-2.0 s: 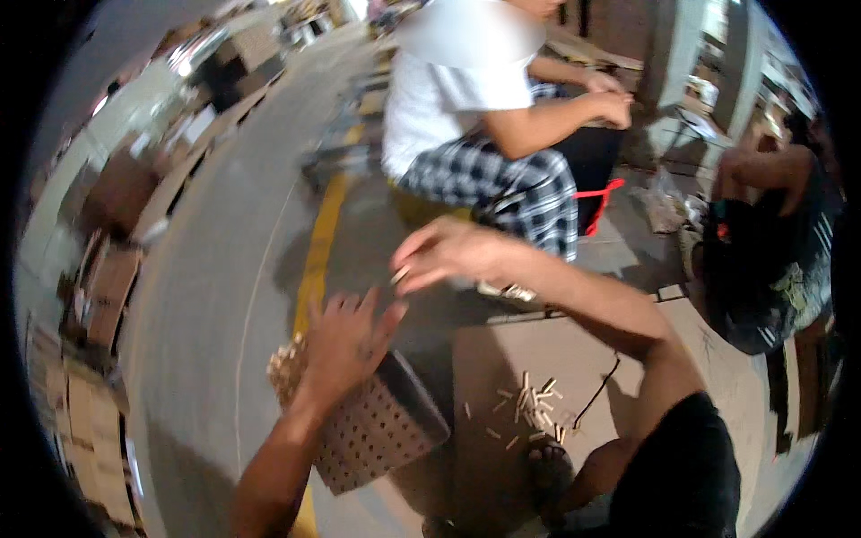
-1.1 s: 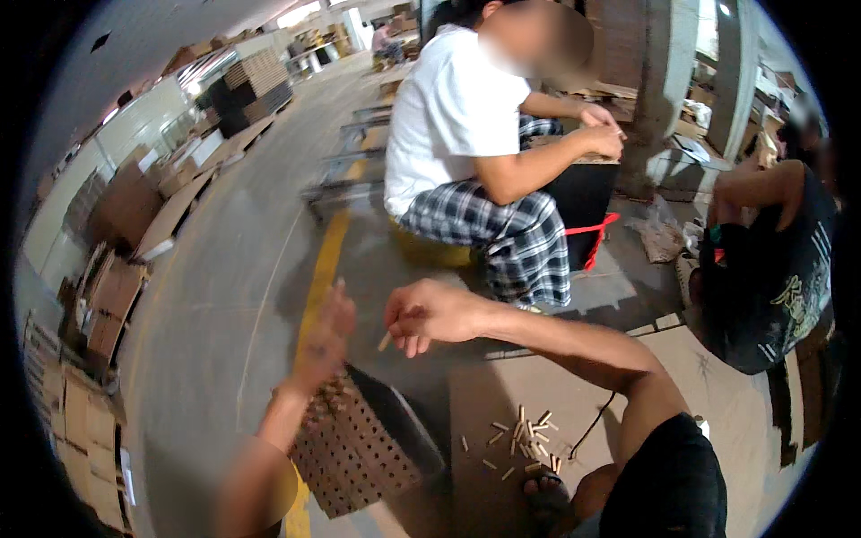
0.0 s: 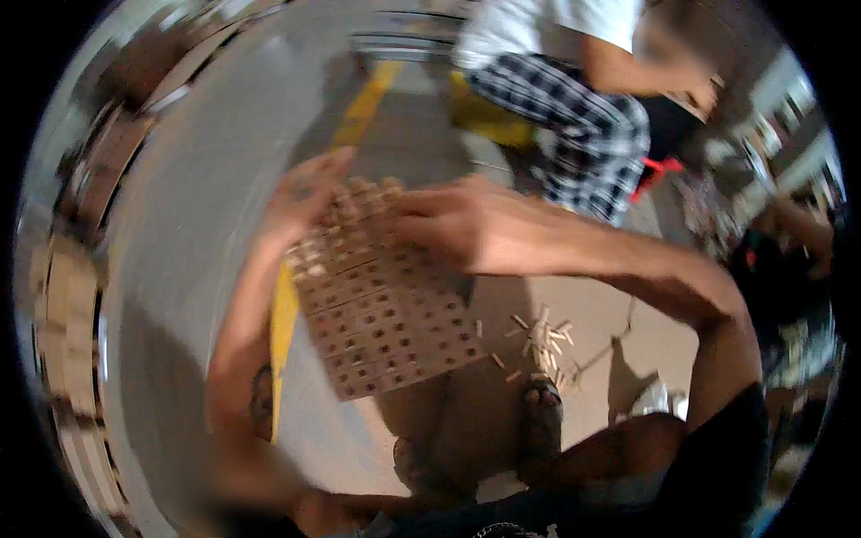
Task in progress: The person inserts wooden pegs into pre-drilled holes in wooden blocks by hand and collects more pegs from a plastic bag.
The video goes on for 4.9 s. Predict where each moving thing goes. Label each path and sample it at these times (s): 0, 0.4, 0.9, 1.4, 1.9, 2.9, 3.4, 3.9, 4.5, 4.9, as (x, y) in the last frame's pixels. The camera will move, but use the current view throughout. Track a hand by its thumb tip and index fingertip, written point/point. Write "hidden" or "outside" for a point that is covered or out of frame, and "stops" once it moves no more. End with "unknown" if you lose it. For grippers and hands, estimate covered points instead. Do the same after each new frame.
wooden peg: hidden hidden hidden hidden (250, 193) (320, 287) (303, 281) hidden hidden hidden
wooden peg: hidden hidden hidden hidden (263, 259) (301, 297) hidden hidden hidden hidden
left hand: (343, 163)/(342, 161) (312, 167)/(311, 158) (319, 156)/(303, 175) (355, 200)/(355, 188) (298, 297)/(309, 272) (300, 291)/(291, 283) (300, 284)/(304, 284) (272, 291)/(282, 246) (238, 255)/(221, 212) (278, 204)/(262, 169)
right hand: (432, 245)/(407, 231) (576, 299)/(570, 279) (561, 334)/(557, 319) (558, 270)/(558, 266) (256, 233)/(256, 205) (317, 271)/(319, 260) (317, 282)/(322, 270) (325, 317)/(312, 300) (588, 308)/(585, 303) (530, 310)/(537, 307)

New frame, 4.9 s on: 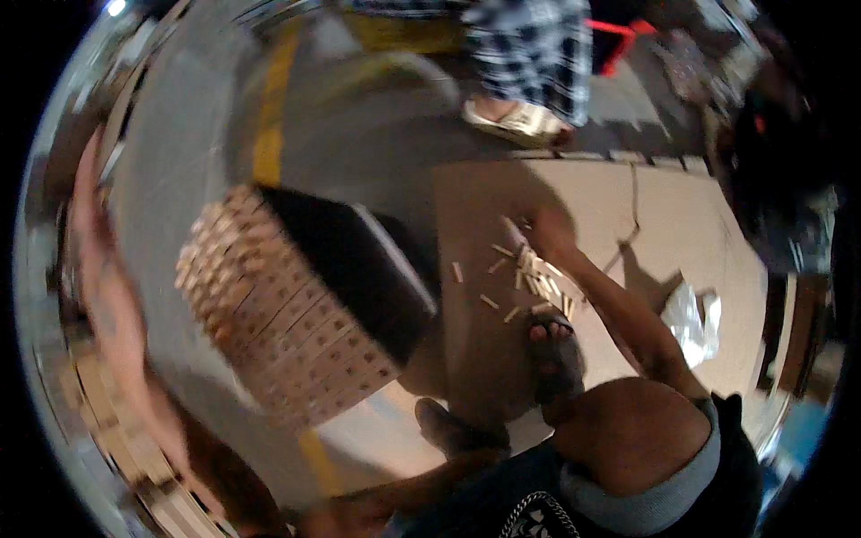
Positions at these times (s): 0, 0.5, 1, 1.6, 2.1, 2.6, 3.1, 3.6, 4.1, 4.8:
left hand: (172, 245)/(154, 210) (216, 177)/(229, 163) (222, 149)/(234, 185) (208, 213)/(206, 151) (244, 222)/(232, 172) (232, 220)/(217, 172) (236, 206)/(219, 171) stops
right hand: (522, 229)/(530, 223) (297, 285)/(277, 266) (259, 331)/(244, 317) (418, 220)/(364, 192) (563, 296)/(558, 278) (551, 299)/(538, 277) (546, 295)/(542, 280) (529, 282)/(528, 267) (523, 280)/(526, 272) (532, 288)/(534, 278)

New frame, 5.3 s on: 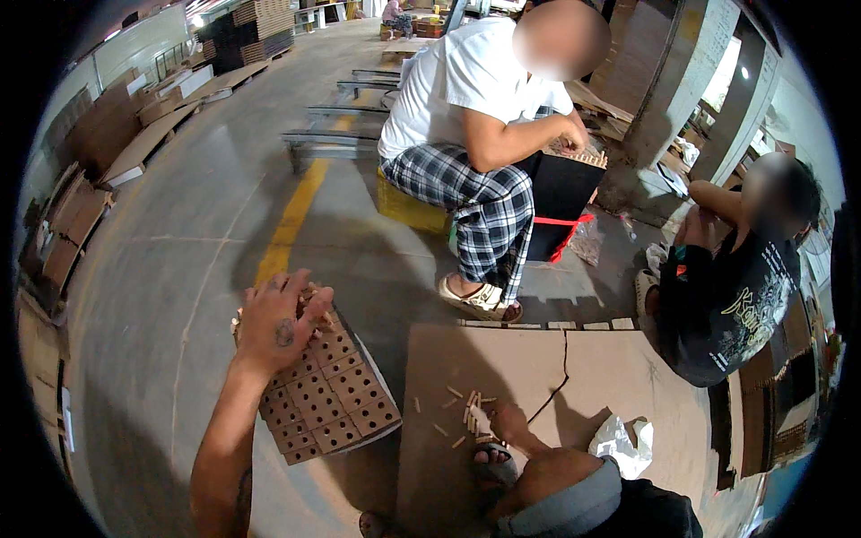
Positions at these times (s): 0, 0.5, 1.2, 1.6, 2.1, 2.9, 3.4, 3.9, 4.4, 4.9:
wooden peg: hidden hidden hidden hidden hidden hidden hidden (339, 310) (332, 331) (332, 339)
left hand: (324, 296)/(304, 276) (299, 297)/(292, 277) (286, 279)/(281, 293) (285, 282)/(276, 314) (281, 281)/(280, 307) (280, 281)/(278, 302) (274, 289)/(269, 299) (276, 274)/(273, 298) stops
right hand: (490, 417)/(491, 414) (464, 335)/(463, 327) (322, 375)/(315, 363) (357, 341)/(349, 333) (343, 337)/(333, 327) (330, 354)/(311, 342) (325, 363)/(310, 354) (345, 316)/(333, 304) (346, 335)/(335, 319) (358, 356)/(338, 342)

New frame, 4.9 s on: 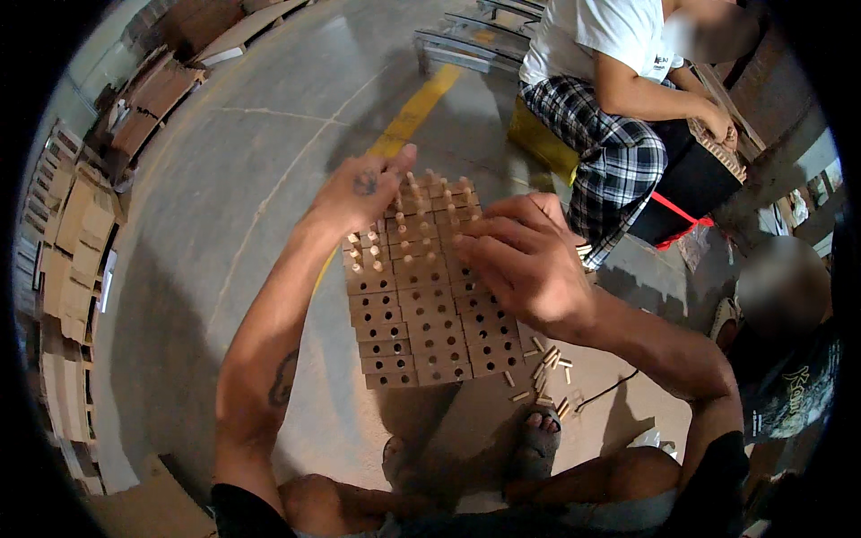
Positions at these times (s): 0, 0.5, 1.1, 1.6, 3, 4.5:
wooden peg: (509, 379) (509, 379) (492, 347) (528, 273) (526, 260) hidden
left hand: (409, 159)/(393, 178) (391, 152)/(371, 166) (398, 146)/(377, 156) (393, 156)/(387, 166) (512, 223)/(528, 167) (358, 268)/(349, 260)
right hand: (483, 272)/(469, 249) (537, 234)/(507, 196) (500, 344)/(502, 326) (537, 260)/(531, 247) (536, 210)/(527, 198) (552, 249)/(547, 226)

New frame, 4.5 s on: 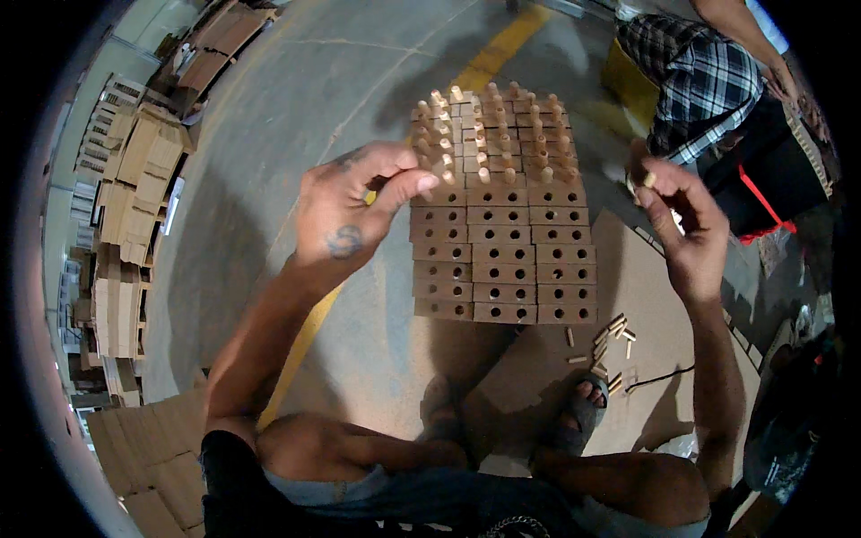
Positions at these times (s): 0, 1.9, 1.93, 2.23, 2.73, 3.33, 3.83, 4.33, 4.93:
wooden peg: (569, 336) (569, 336) (569, 336) (557, 313) (484, 190) (466, 182) (486, 186) stops
wooden peg: hidden hidden hidden hidden hidden hidden hidden (626, 337) (689, 250)
left hand: (425, 178)/(416, 170) (502, 100)/(490, 58) (515, 103)/(500, 62) (473, 129)/(477, 79) (548, 83)/(516, 101) (534, 63)/(468, 93) (542, 74)/(540, 73) (478, 69)/(483, 60) (541, 80)/(503, 91)
right hand: (648, 200)/(647, 172) (588, 339)/(592, 320) (582, 341)/(586, 321) (568, 333)/(574, 314) (529, 199)/(527, 177) (504, 175)/(502, 161) (578, 192)/(565, 175) (624, 340)/(629, 326) (685, 275)/(685, 263)

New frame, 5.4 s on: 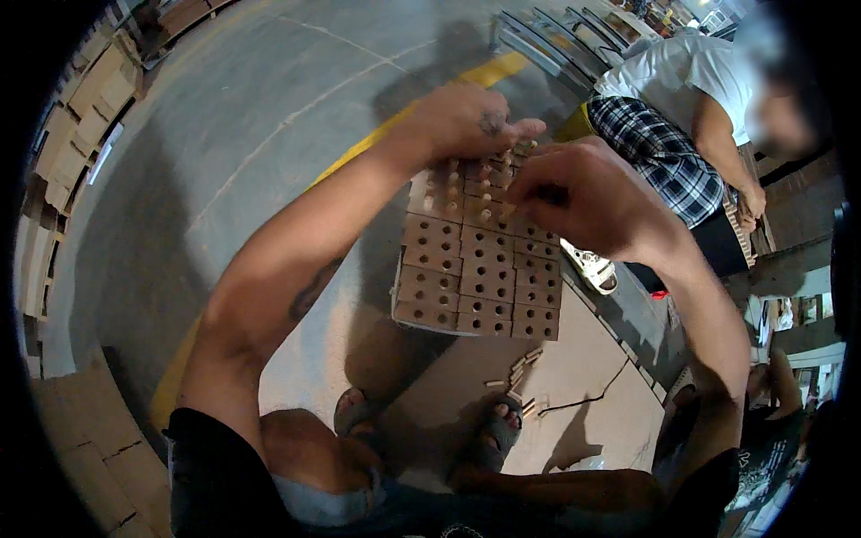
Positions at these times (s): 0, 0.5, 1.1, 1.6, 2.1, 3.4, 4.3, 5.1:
wooden peg: hidden hidden (554, 225) (535, 216) (529, 199) hidden (548, 218) (548, 218)
wooden peg: (530, 410) (530, 410) (530, 410) (530, 410) (530, 410) (530, 410) (524, 425) (568, 242)
left hand: (539, 128)/(490, 136) (536, 128)/(489, 135) (538, 132)/(487, 133) (544, 131)/(488, 138) (530, 118)/(482, 125) (471, 57)/(448, 94) (430, 80)/(427, 108) (443, 92)/(442, 118)
right hand: (537, 210)/(529, 200) (519, 209)/(518, 199) (559, 225)/(566, 207) (548, 230)/(551, 217) (546, 231)/(525, 200) unknown

